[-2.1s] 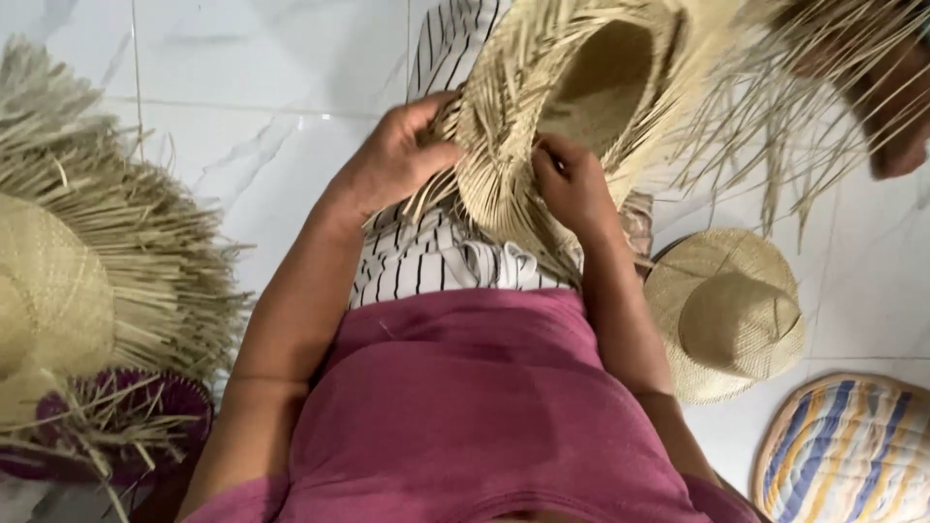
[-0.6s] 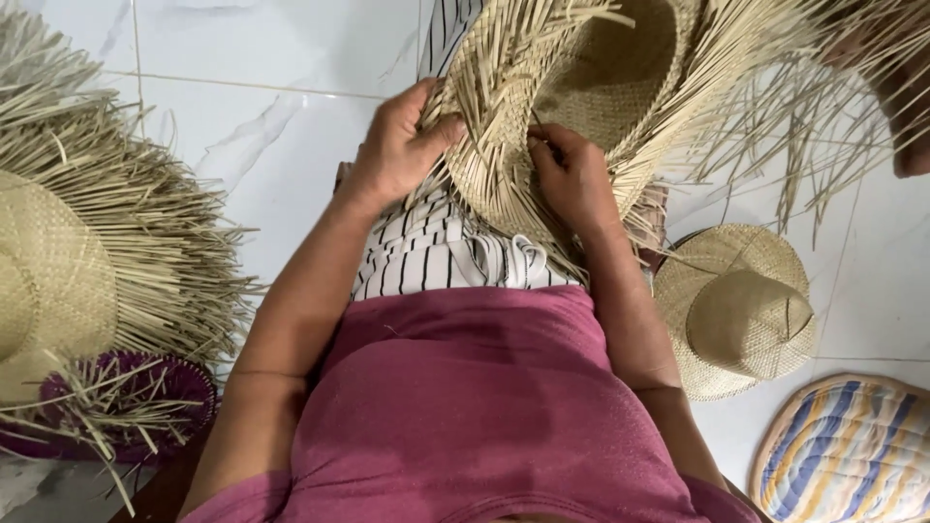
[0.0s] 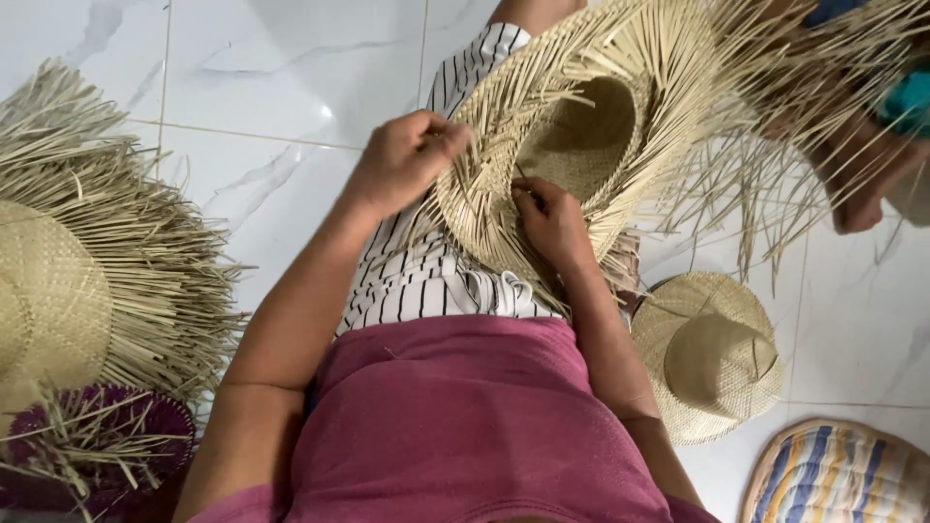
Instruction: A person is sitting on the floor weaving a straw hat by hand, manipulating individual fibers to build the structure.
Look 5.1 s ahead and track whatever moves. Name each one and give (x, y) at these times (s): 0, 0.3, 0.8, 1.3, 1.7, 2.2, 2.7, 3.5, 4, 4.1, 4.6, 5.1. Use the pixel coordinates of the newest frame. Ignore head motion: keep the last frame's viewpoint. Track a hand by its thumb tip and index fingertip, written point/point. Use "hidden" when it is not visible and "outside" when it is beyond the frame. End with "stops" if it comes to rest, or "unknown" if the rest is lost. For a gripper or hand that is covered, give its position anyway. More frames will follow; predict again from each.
partly woven straw hat with braided brim: (571, 134) (572, 134) (561, 123) (554, 128) (558, 124) (558, 126) (547, 124) (538, 103) (546, 94) (546, 92) (551, 90) (552, 86)
left hand: (462, 138)/(454, 141) (500, 145)/(470, 132) (509, 127)/(493, 148) (474, 94)/(470, 150) (484, 92)/(487, 146) (537, 151)/(522, 133) (509, 180)/(494, 139) (438, 84)/(443, 51) (367, 109)/(444, 105) (358, 116)/(445, 109) (438, 143)/(439, 134) (456, 146)/(454, 132)
right hand: (518, 199)/(509, 187) (517, 197)/(510, 186) (484, 179)/(518, 135) (497, 179)/(516, 140) (497, 200)/(517, 138) (511, 153)/(522, 145) (491, 159)/(521, 130) (535, 173)/(549, 141) (531, 133)/(541, 155) (533, 132)/(542, 154) (521, 149)/(527, 148) (519, 150)/(523, 156)

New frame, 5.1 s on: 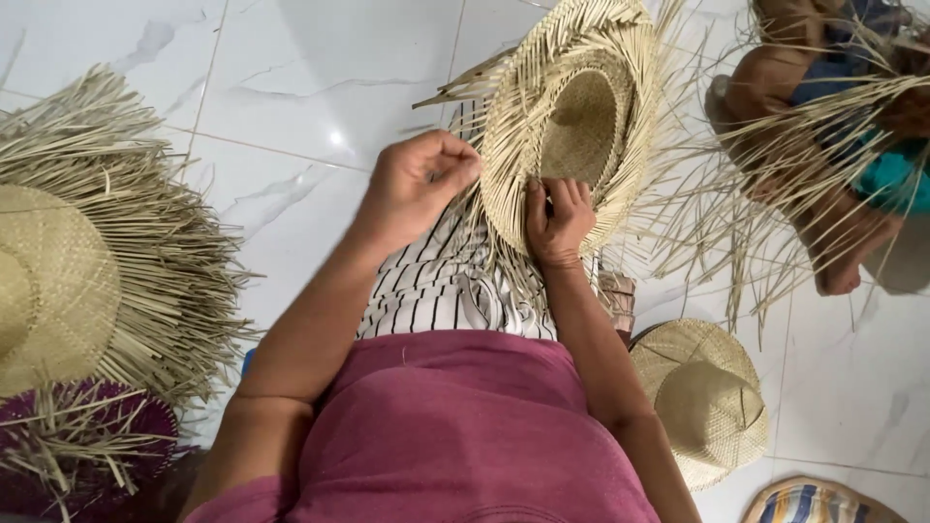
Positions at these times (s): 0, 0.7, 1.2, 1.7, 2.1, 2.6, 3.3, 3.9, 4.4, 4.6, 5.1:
left hand: (480, 170)/(479, 158) (481, 159)/(482, 157) (474, 203)/(471, 213) (474, 168)/(476, 158) (475, 160)/(477, 156) (475, 188)/(468, 189) (474, 262)/(467, 263) (475, 171)/(472, 164) (484, 197)/(476, 197) (480, 199)/(473, 201) (460, 217)/(456, 219)

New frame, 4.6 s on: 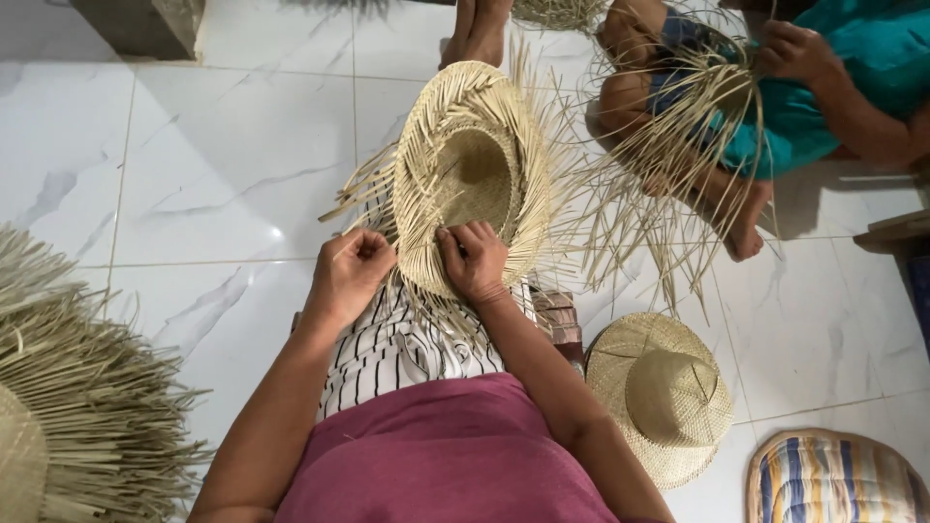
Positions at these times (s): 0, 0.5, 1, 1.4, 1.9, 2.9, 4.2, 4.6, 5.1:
left hand: (398, 256)/(392, 260) (379, 278)/(376, 280) (369, 300)/(365, 303) (333, 312)/(331, 313) (446, 339)/(453, 336) (450, 314)/(461, 317) stops

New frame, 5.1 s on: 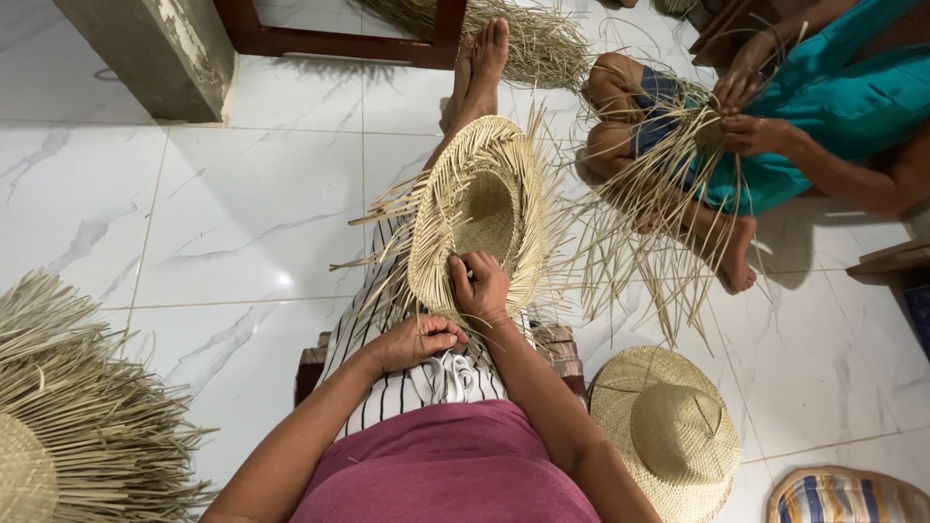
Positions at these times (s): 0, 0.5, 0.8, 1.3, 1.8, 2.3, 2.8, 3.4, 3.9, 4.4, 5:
partly woven straw hat with braided brim: (478, 216) (478, 216) (477, 216) (477, 214) (475, 213) (464, 232) (426, 240) (408, 244) stops
left hand: (452, 341)/(464, 344) (453, 340)/(463, 343) (452, 341)/(463, 344) (452, 340)/(464, 343) (447, 341)/(459, 344) (392, 228)/(370, 200) (389, 261)/(395, 256) (373, 285)/(373, 264) (371, 286)/(372, 271) (375, 289)/(375, 279) (370, 297)/(386, 286)
right hand: (452, 259)/(456, 268) (452, 259)/(456, 268) (451, 259)/(456, 267) (451, 258)/(456, 266) (449, 258)/(454, 264) (464, 291)/(459, 287) (485, 303)/(469, 274) (427, 316)/(401, 295) (430, 318)/(397, 301) (423, 316)/(396, 301) (430, 319)/(403, 304)

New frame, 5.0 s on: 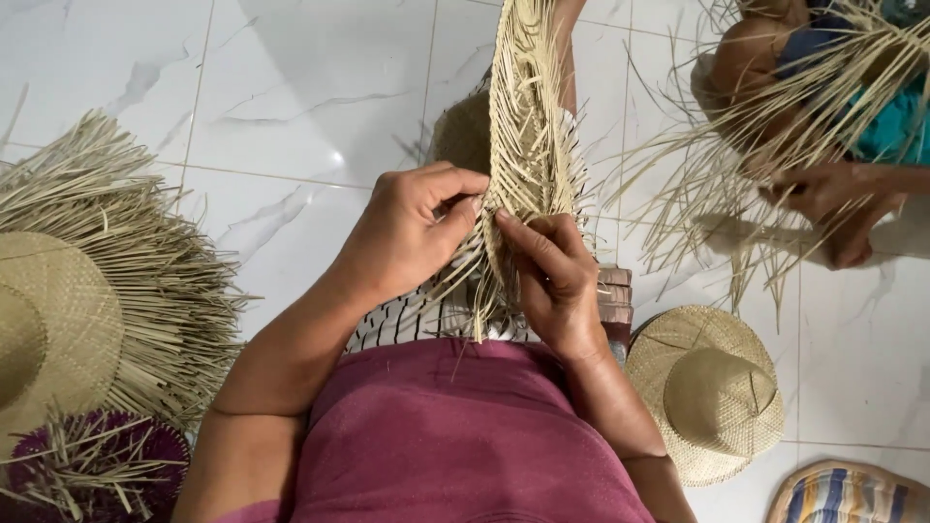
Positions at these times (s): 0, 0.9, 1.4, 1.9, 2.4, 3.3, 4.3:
partly woven straw hat with braided brim: (520, 150) (533, 150) (540, 143) (539, 148) (538, 151) (534, 157) (534, 159)
left hand: (472, 203)/(494, 194) (485, 237)/(524, 205) (478, 192)/(511, 180) (492, 201)/(519, 202) (505, 229)/(515, 234) (465, 186)/(486, 167) (412, 402)/(431, 399)
right hand: (524, 240)/(502, 217) (526, 229)/(516, 214) (530, 232)/(528, 218) (527, 238)/(523, 221) (526, 239)/(522, 225) stops

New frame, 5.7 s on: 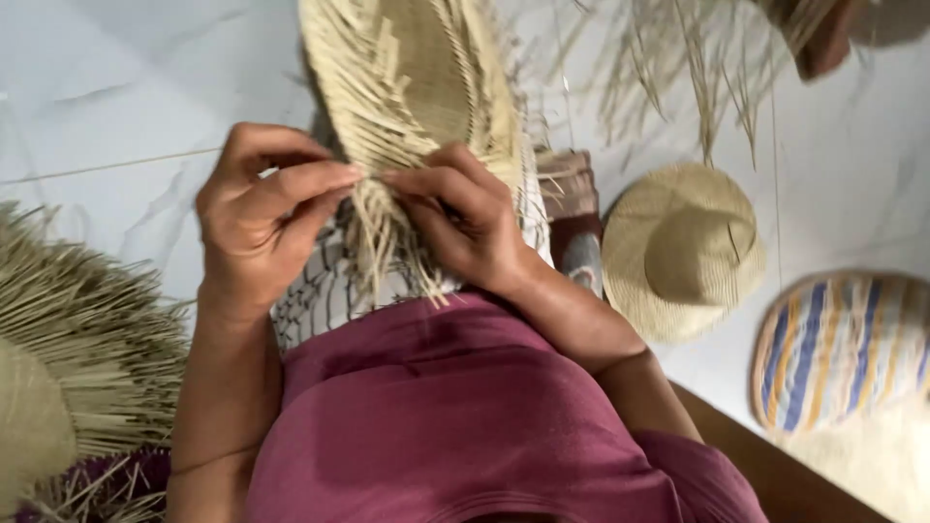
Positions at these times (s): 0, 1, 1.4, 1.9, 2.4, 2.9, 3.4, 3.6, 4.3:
partly woven straw hat with braided brim: (414, 102) (412, 107) (422, 76) (413, 68) (416, 67) (425, 74) (415, 72) stops
left hand: (351, 180)/(354, 169) (367, 165)/(358, 164) (371, 167)/(366, 160) (378, 164)/(366, 151) (353, 138)/(363, 130) (367, 179)/(371, 166) (382, 174)/(379, 165) stops
right hand: (402, 199)/(390, 177) (417, 185)/(403, 168) (424, 190)/(409, 174) (422, 191)/(406, 174) (428, 184)/(414, 171) (441, 180)/(433, 169) (423, 195)/(414, 184) stops

